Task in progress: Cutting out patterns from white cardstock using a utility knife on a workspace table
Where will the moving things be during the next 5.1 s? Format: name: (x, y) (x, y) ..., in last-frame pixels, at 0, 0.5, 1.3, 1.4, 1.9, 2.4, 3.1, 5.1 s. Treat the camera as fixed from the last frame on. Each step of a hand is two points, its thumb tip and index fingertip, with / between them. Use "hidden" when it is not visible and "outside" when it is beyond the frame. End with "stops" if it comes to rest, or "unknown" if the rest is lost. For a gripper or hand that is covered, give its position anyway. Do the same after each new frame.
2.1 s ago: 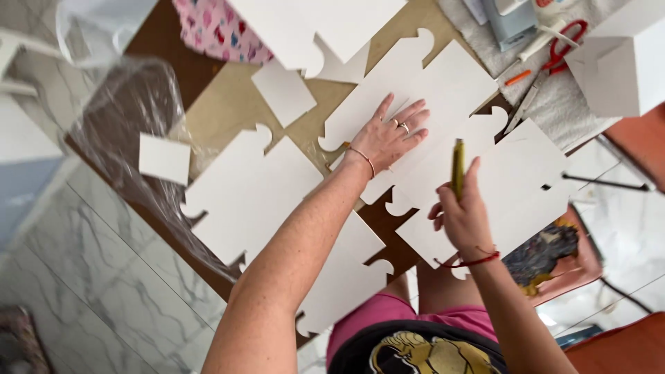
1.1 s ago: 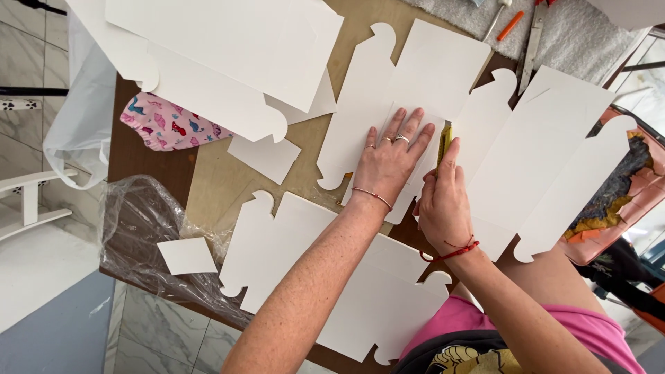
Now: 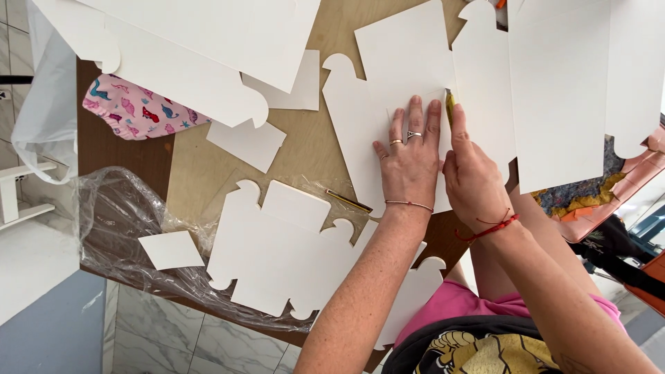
yellow utility knife: (451, 112) (452, 113) (455, 132) (456, 136) (458, 150) (461, 171) (468, 181) (418, 187)
right hand: (446, 157)/(451, 107) (451, 162)/(452, 113) (459, 182)/(455, 137) (459, 186)/(455, 141) (464, 200)/(460, 156) (472, 222)/(464, 178) (479, 230)/(470, 184) (461, 183)/(422, 187)

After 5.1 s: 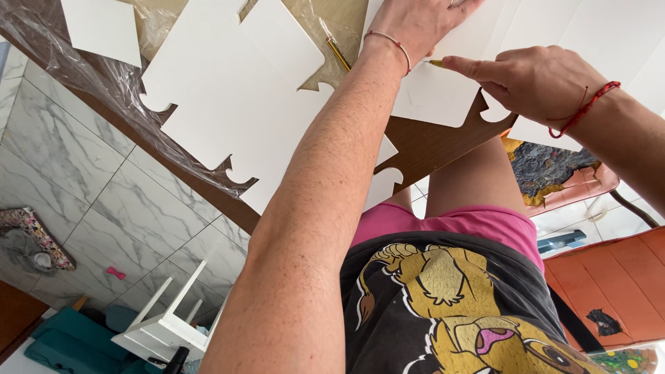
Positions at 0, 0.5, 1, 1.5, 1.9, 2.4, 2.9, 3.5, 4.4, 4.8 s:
yellow utility knife: (439, 63) (450, 66) (465, 70) (482, 74) (490, 75) (500, 71) (604, 94) outside outside outside
large white cardstock box template: (525, 26) (525, 26) (525, 26) (525, 26) (525, 26) (525, 26) (525, 26) (541, 15) (544, 6) (554, 19)
white cardstock rectangle cutout: hidden hidden hidden hidden hidden (486, 1) (486, 1) (404, 13) (295, 3) (295, 3)
white cardstock rectangle cutout: hidden hidden hidden hidden hidden hidden hidden hidden (463, 9) (492, 11)
right hand: (486, 76)/(444, 63) (502, 77)/(457, 64) (517, 85)/(473, 70) (529, 93)/(491, 75) (541, 97)/(499, 76) (549, 96)/(508, 65) (602, 87)/(566, 104) (546, 7)/(564, 7) (530, 6)/outside (526, 16)/(551, 2)

